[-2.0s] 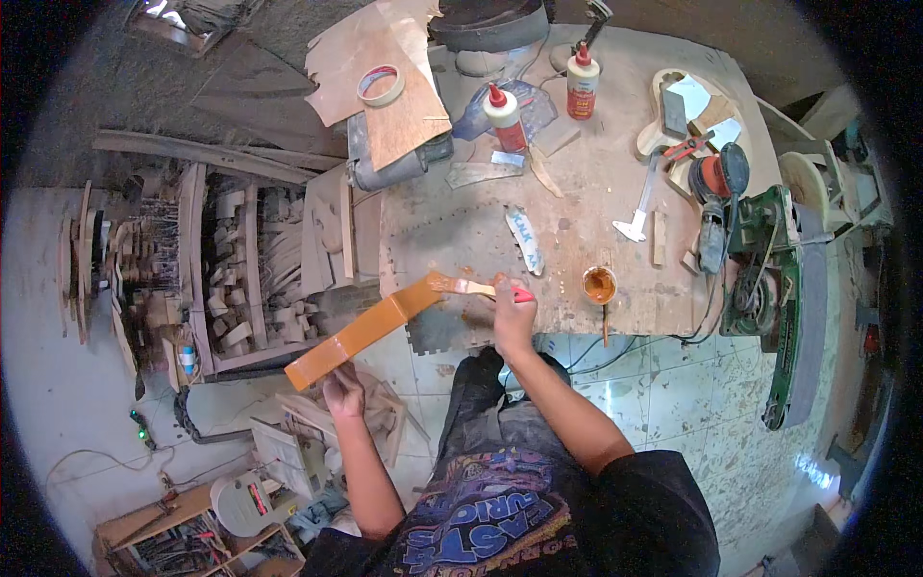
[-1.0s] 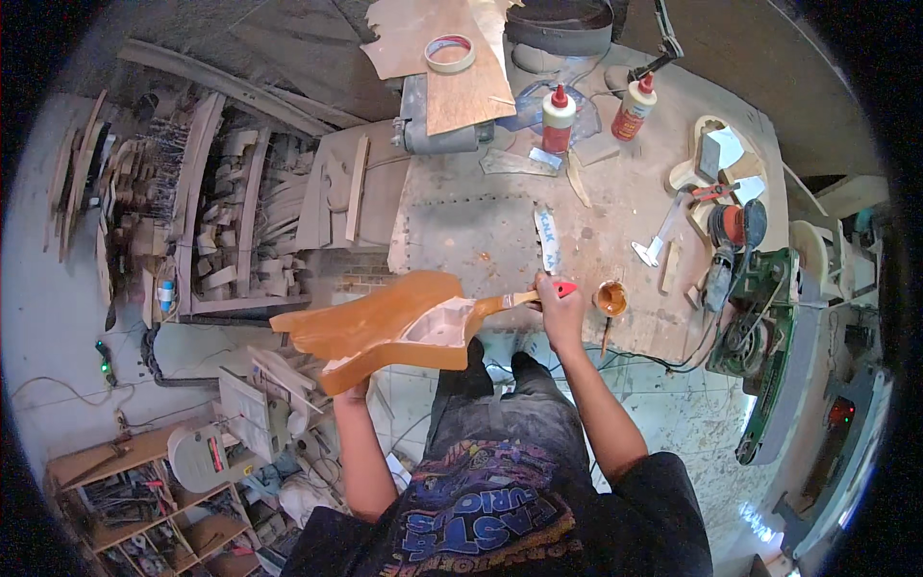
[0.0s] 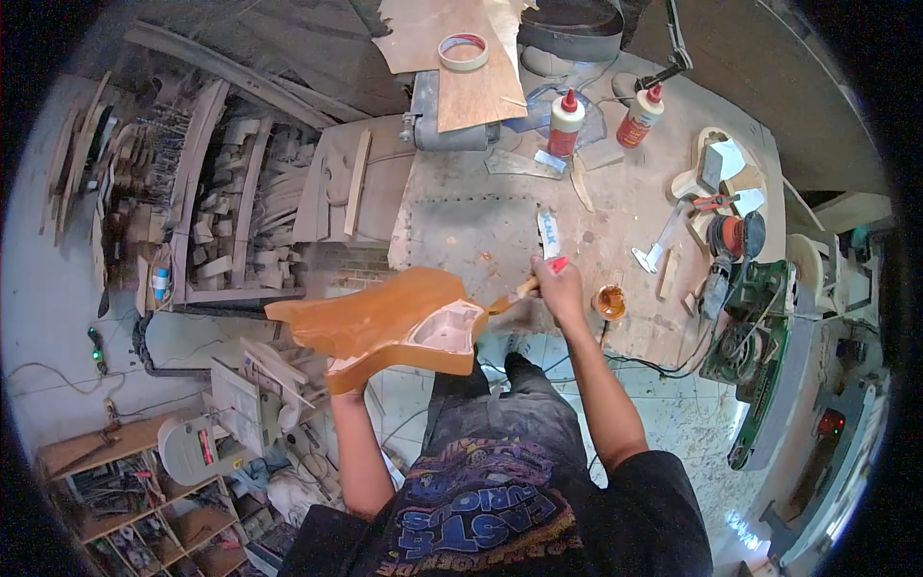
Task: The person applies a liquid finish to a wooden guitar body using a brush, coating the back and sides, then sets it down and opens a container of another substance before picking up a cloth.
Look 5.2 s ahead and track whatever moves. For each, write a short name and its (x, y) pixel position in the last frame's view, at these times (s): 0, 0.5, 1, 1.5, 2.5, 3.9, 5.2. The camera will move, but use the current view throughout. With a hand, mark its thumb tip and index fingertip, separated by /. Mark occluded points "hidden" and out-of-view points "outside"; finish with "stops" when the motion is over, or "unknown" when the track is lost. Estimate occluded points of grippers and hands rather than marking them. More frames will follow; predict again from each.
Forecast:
paintbrush with red-tipped handle: (525, 287) (515, 273) (485, 269) (453, 305) (459, 306) (480, 316) (459, 293)
left hand: (353, 339)/(350, 320) (344, 340)/(350, 322) (341, 337)/(357, 321) (352, 331)/(367, 317) (359, 325)/(373, 311) (360, 325)/(373, 311) (362, 337)/(374, 323)
right hand: (536, 260)/(536, 271) (529, 254)/(527, 264) (495, 254)/(495, 261) (451, 288)/(455, 301) (457, 281)/(454, 295) (480, 295)/(485, 309) (459, 272)/(464, 285)

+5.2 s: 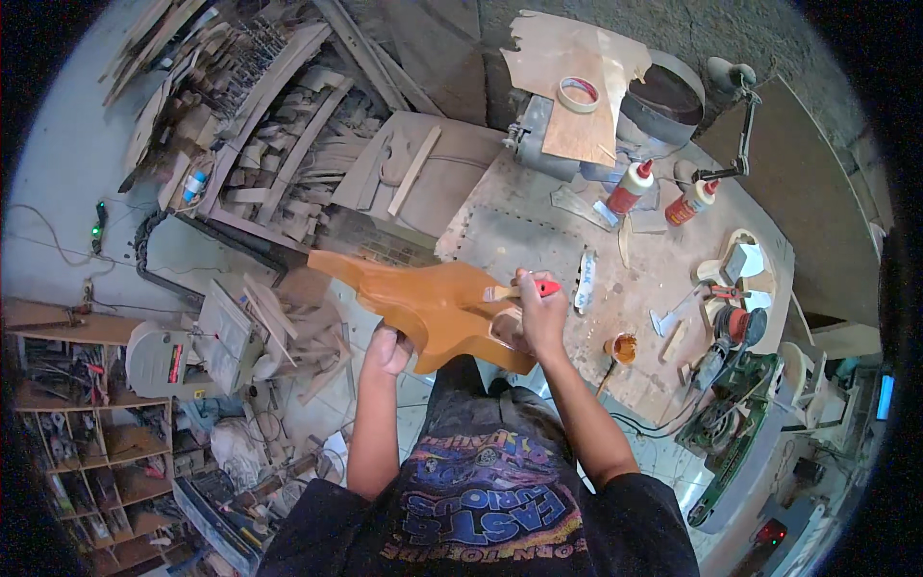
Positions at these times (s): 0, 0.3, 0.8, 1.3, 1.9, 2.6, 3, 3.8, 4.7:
orange wooden guitar body: (434, 306) (440, 303) (452, 284) (477, 268) (478, 259) (497, 255) (506, 262) (523, 271) (508, 269)
paintbrush with red-tipped handle: (513, 291) (514, 283) (524, 274) (550, 278) (525, 272) (542, 261) (530, 199) (564, 198) (542, 220)
left hand: (399, 305)/(412, 297) (405, 301)/(417, 293) (442, 286)/(446, 277) (468, 278)/(474, 268) (469, 269)/(474, 259) (489, 274)/(492, 266) (499, 286)/(503, 277) (513, 297)/(516, 288) (501, 294)/(505, 284)
right hand: (521, 273)/(520, 286) (517, 270)/(516, 281) (544, 272)/(542, 274) (551, 246)/(559, 257) (522, 288)/(538, 273) (550, 258)/(563, 258) (544, 200)/(548, 199) (568, 174)/(568, 183) (556, 212)/(560, 214)

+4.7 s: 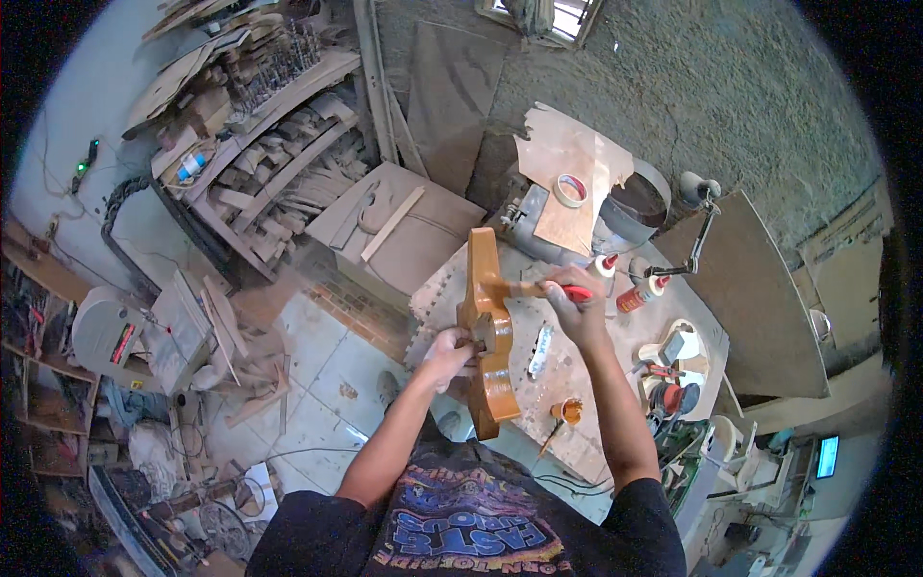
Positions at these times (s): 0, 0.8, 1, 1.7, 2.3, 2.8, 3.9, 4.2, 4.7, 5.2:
orange wooden guitar body: (486, 329) (486, 327) (475, 322) (425, 336) (414, 337) (440, 314) (429, 286) (424, 287) (457, 279) (486, 305)
paintbrush with red-tipped handle: (537, 290) (550, 350) (537, 371) (583, 378) (604, 431) (590, 419) stops
left hand: (477, 349)/(480, 342) (474, 342)/(477, 334) (466, 335)/(468, 328) (407, 325)/(411, 317) (384, 318)/(393, 318) (425, 303)/(427, 297) (424, 286)/(422, 276) (420, 294)/(414, 286) (446, 288)/(446, 285) (487, 317)/(489, 315)
right hand: (550, 285)/(551, 288) (570, 337)/(566, 352) (553, 353)/(552, 369) (617, 364)/(603, 370) (631, 432)/(620, 431) (603, 417)/(599, 419) (594, 410)/(599, 413) (616, 411)/(628, 416) (469, 326)/(464, 321) (507, 334)/(510, 336)

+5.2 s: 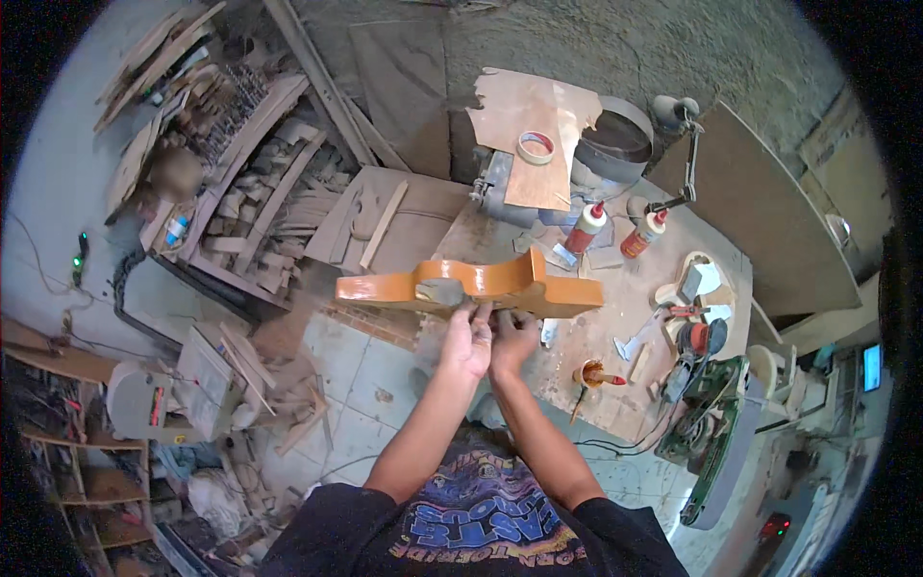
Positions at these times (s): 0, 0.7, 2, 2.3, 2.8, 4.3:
orange wooden guitar body: (472, 287) (573, 298) (460, 278) (463, 288) (467, 278) (486, 276)
paintbrush with red-tipped handle: (606, 378) (606, 378) (606, 378) (606, 378) (606, 378) (642, 318)
left hand: (472, 300)/(475, 297) (528, 309)/(542, 303) (465, 314)/(466, 313) (459, 310)/(456, 308) (460, 302)/(449, 299) (479, 300)/(473, 300)
right hand: (501, 311)/(506, 311) (569, 301)/(579, 290) (474, 332)/(475, 313) (486, 353)/(485, 334) (609, 389)/(621, 388) (678, 329)/(661, 321)

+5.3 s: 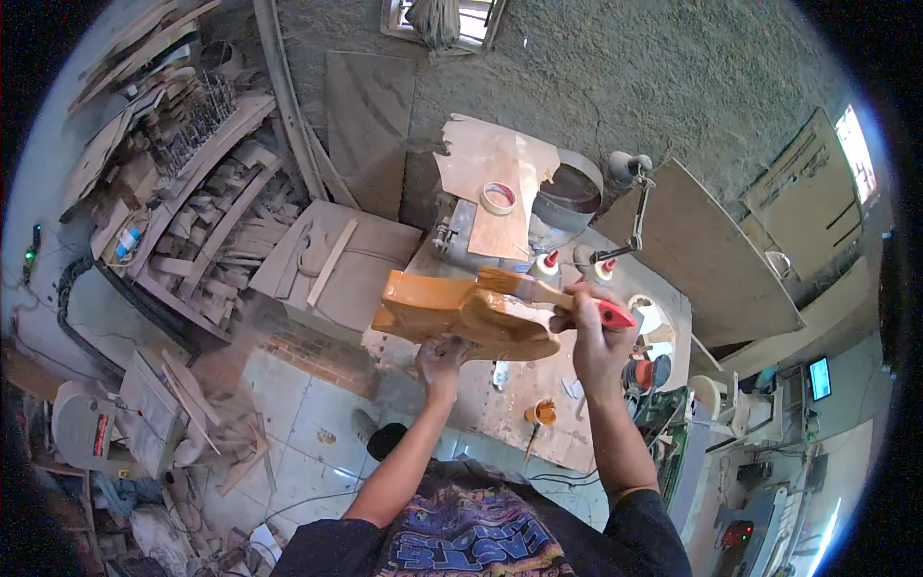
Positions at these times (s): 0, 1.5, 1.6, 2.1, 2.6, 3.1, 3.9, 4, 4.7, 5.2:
paintbrush with red-tipped handle: (552, 297) (570, 306) (569, 312) (575, 304) (593, 317) (608, 317) (556, 310) (541, 316) (530, 313) (542, 317)
left hand: (460, 344)/(451, 339) (465, 336)/(460, 341) (465, 337)/(460, 339) (463, 337)/(457, 342) (462, 338)/(455, 334) (453, 335)/(447, 333) (472, 342)/(465, 341) (479, 344)/(470, 340) (491, 340)/(479, 345) (495, 343)/(483, 347)
right hand: (578, 298)/(565, 293) (596, 302)/(584, 303) (592, 306)/(584, 307) (588, 304)/(580, 303) (606, 311)/(601, 313) (626, 316)/(615, 318) (566, 312)/(564, 306) (543, 315)/(546, 307) (526, 308)/(527, 302) (551, 312)/(551, 306)

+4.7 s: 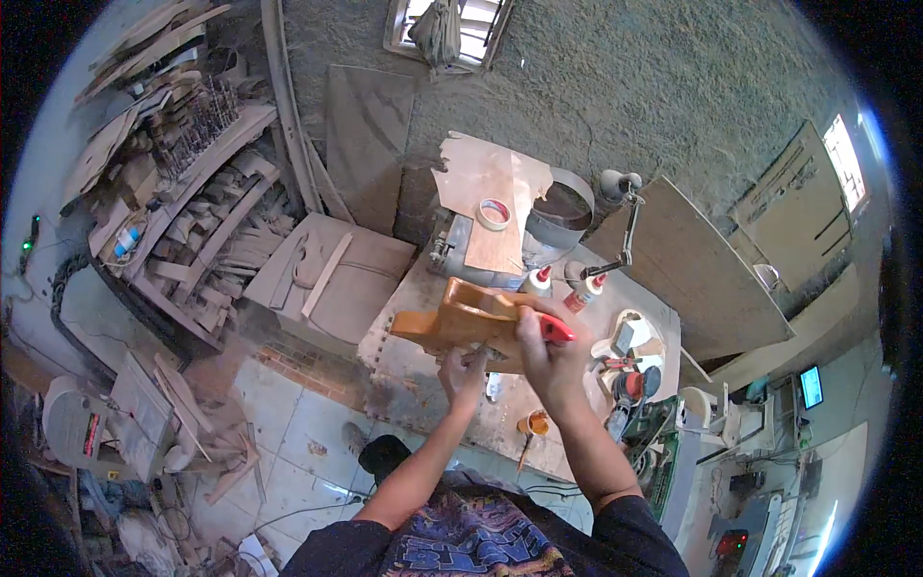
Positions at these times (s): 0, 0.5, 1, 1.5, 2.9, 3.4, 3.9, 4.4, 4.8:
orange wooden guitar body: (470, 323) (476, 327) (480, 324) (477, 320) (438, 310) (450, 315) (466, 317) (473, 313) (472, 313)
paintbrush with red-tipped handle: (528, 317) (538, 321) (597, 324) (597, 346) (566, 353) (592, 361) (563, 362) (541, 345) (550, 347)
left hand: (485, 350)/(474, 356) (489, 353)/(478, 357) (467, 348)/(463, 351) (467, 343)/(458, 346) (427, 335)/(424, 337) (443, 338)/(437, 340) (456, 340)/(450, 343) stops
right hand: (522, 315)/(524, 309) (546, 318)/(546, 313) (619, 327)/(608, 322) (623, 350)/(612, 347) (588, 361)/(575, 356) (609, 374)/(600, 367) (565, 374)/(571, 363) (545, 368)/(554, 351) (555, 362)/(560, 350)

